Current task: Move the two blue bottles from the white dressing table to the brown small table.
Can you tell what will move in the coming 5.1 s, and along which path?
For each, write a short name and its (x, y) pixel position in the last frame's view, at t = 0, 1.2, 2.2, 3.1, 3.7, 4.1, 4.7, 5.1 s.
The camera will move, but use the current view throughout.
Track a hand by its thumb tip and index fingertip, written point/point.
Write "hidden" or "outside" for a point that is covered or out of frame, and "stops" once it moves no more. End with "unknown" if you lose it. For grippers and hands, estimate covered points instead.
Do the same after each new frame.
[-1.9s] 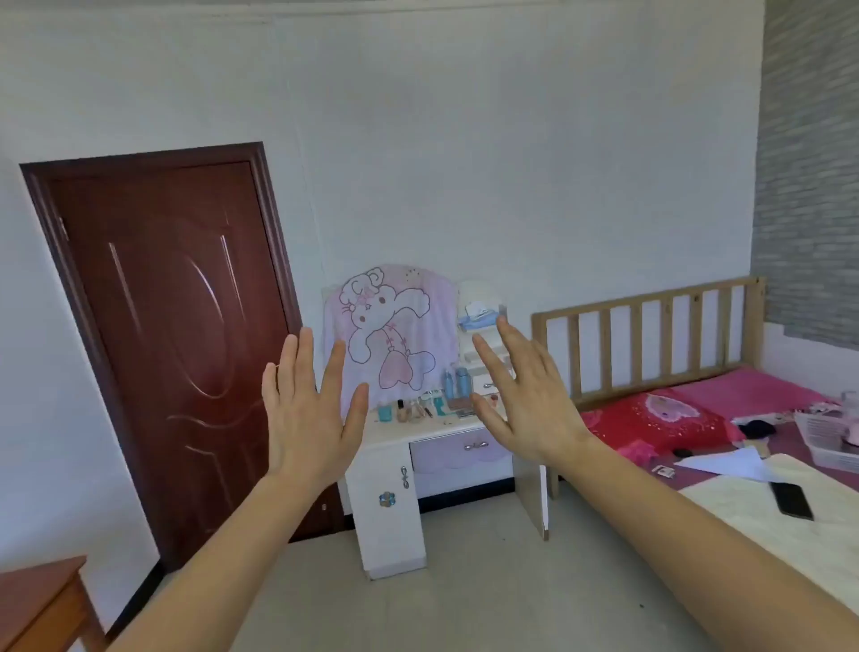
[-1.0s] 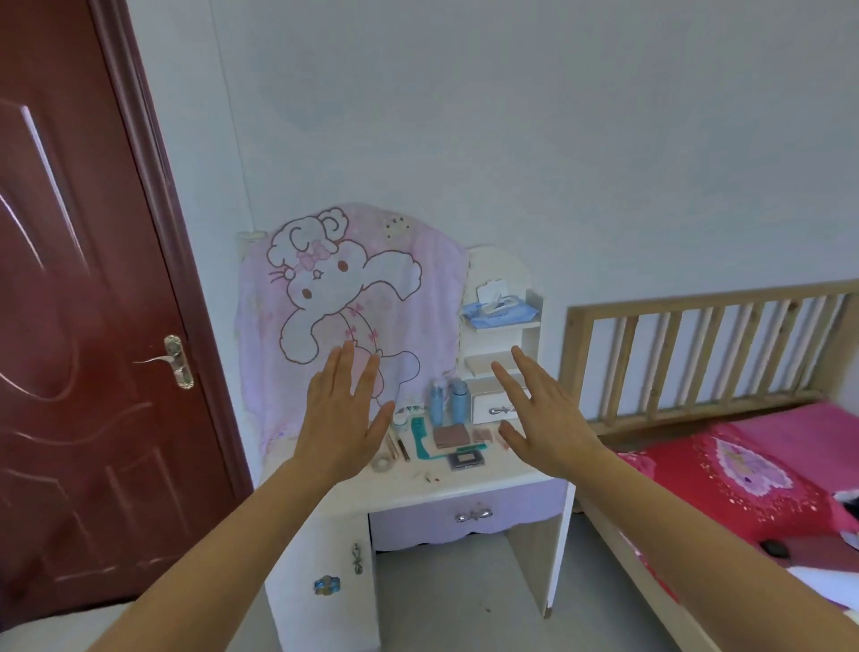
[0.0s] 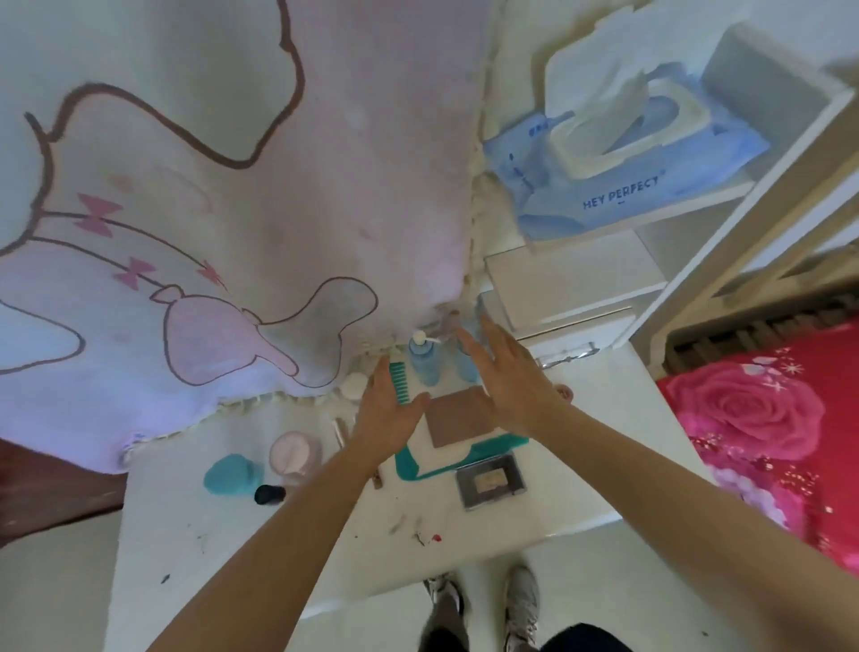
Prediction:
blue pump bottle: (424, 359) outside hidden hidden hidden hidden hidden hidden
blue bottle with round cap: (466, 352) (163, 523) hidden hidden hidden hidden hidden hidden
left hand: (429, 395)/(389, 355) outside unknown
right hand: (477, 395)/(461, 325) (146, 576)/(101, 488) unknown

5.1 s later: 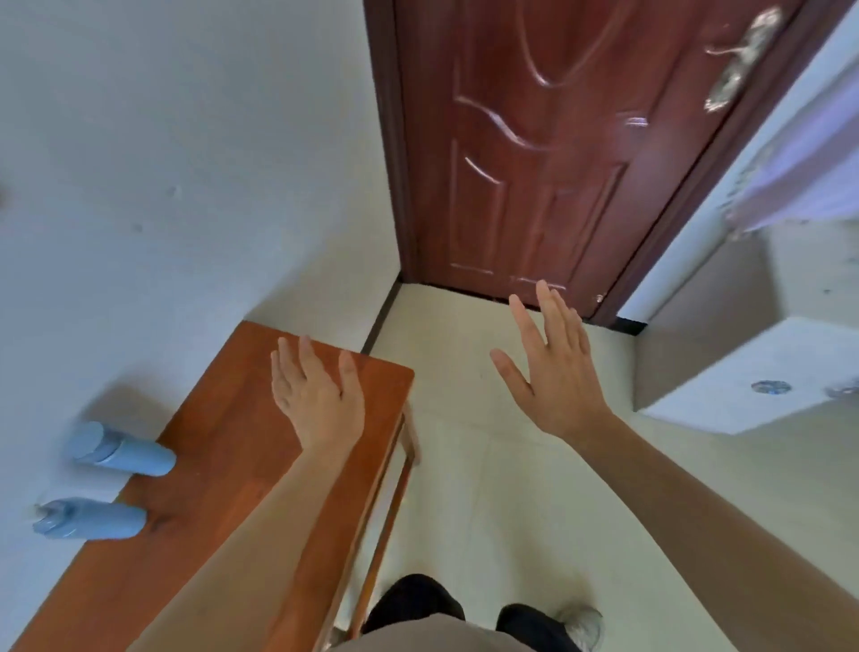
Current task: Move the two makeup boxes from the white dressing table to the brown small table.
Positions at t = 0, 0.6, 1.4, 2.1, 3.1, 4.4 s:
left hand: (342, 351)/(304, 334) outside outside outside outside outside
right hand: (498, 349)/(517, 300) outside outside outside outside outside

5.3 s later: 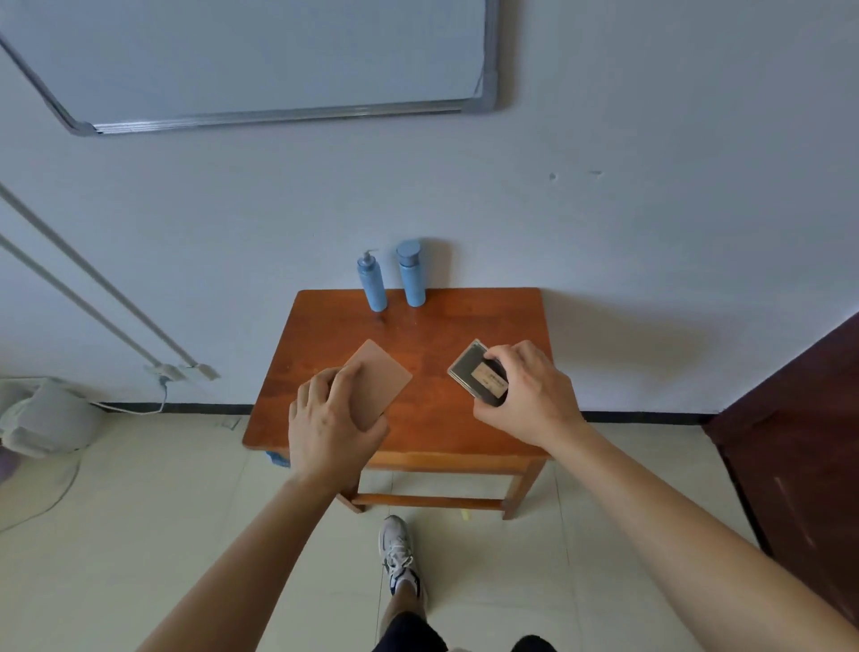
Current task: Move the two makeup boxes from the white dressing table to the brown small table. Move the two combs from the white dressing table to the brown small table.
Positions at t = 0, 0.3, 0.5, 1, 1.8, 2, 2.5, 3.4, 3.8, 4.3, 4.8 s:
pinkish-brown makeup box: (373, 382) (343, 325) (336, 321) (343, 312) stops
dark makeup box with label: (481, 374) (430, 327) (412, 329) (389, 325) stops
left hand: (385, 417)/(356, 366) (355, 335)/(327, 311) (350, 323)/(325, 309) (344, 308)/(338, 300) (391, 336)/(397, 318) (465, 339)/(479, 310) outside unknown
right hand: (474, 403)/(490, 355) (424, 344)/(435, 311) (408, 343)/(415, 316) (403, 338)/(389, 322) (449, 354)/(473, 340) (529, 406)/(572, 394) unknown

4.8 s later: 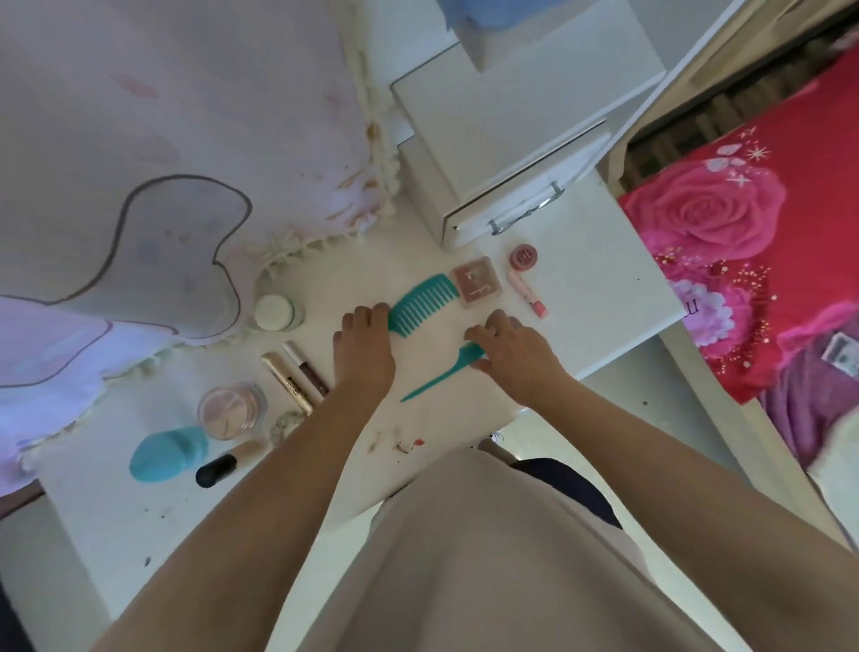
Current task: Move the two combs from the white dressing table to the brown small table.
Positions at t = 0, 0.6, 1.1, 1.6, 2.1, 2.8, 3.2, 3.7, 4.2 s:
teal wide-tooth comb: (413, 309) (301, 310) outside outside outside outside outside outside outside
teal tail comb: (458, 363) (375, 309) outside outside outside outside outside outside outside
left hand: (372, 343)/(379, 309) (287, 363)/(283, 346) outside outside outside outside outside outside outside
right hand: (473, 363)/(475, 337) (398, 327)/(391, 310) outside outside outside outside outside outside outside

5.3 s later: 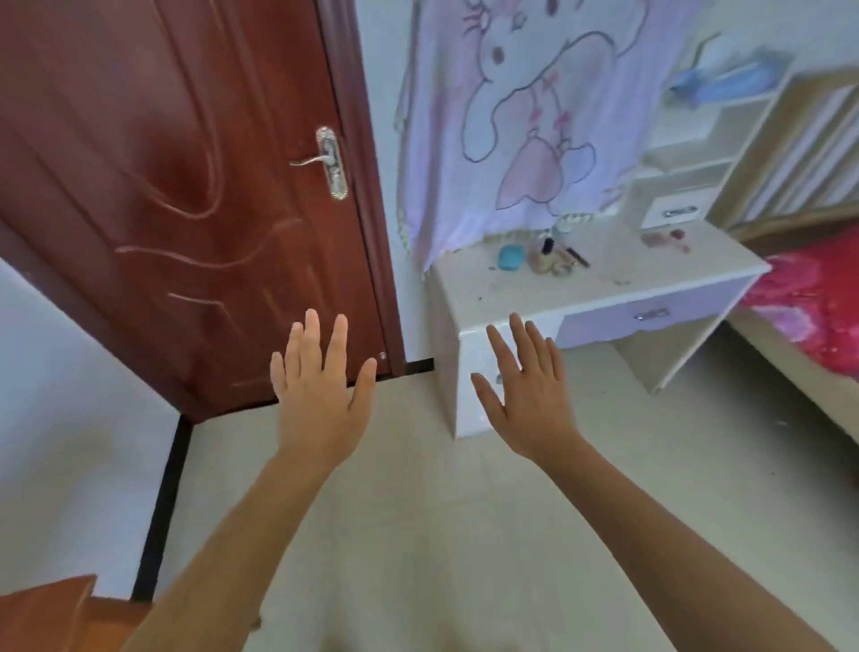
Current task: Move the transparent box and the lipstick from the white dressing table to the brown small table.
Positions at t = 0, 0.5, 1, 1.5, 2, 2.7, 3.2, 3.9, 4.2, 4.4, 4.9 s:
small transparent box: (654, 239) (654, 239) (654, 239) (654, 239) (654, 239) (641, 243) (613, 227) (493, 490) (362, 651) outside outside
pink lipstick tube: (679, 245) (679, 245) (679, 245) (679, 245) (679, 245) (687, 244) (637, 205) (469, 395) (329, 530) (190, 595) outside
left hand: (367, 363)/(340, 325) (613, 293)/(592, 262) (694, 203)/(683, 181) (692, 218)/(681, 206) (672, 248)/(669, 231) (656, 247)/(645, 238) (640, 233)/(616, 209) (533, 484)/(487, 491) (407, 623)/outside outside outside
right hand: (481, 377)/(496, 335) (700, 326)/(720, 295) (767, 233)/(788, 210) (736, 234)/(732, 221) (708, 271)/(693, 261) (707, 245)/(688, 244) (665, 211)/(644, 197) (485, 380)/(464, 384) (351, 497)/(325, 512) (212, 564)/(190, 579) outside

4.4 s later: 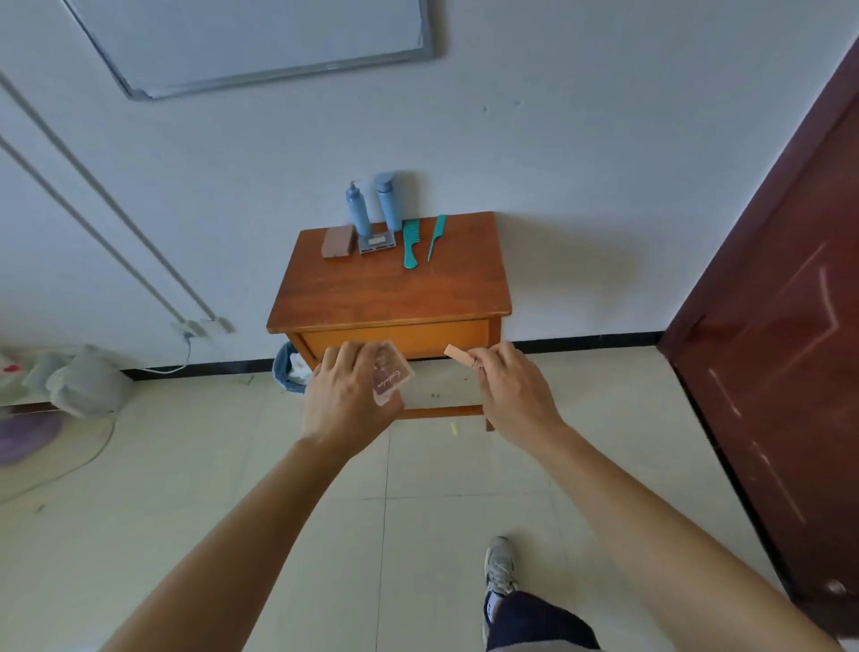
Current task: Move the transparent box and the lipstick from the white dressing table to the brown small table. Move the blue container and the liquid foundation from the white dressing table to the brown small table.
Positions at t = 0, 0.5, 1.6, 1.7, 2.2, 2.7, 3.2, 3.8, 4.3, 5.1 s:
small transparent box: (389, 370) (371, 264) hidden hidden hidden hidden hidden hidden hidden (785, 615)
pink lipstick tube: (460, 356) (420, 257) stops
left hand: (398, 403)/(381, 353) (383, 286)/(363, 252) (400, 202)/(402, 192) (421, 177)/(422, 168) (774, 207)/(799, 162) outside unknown
right hand: (481, 366)/(474, 355) (430, 258)/(426, 248) (446, 201)/(459, 200) (474, 191)/(491, 186) outside unknown

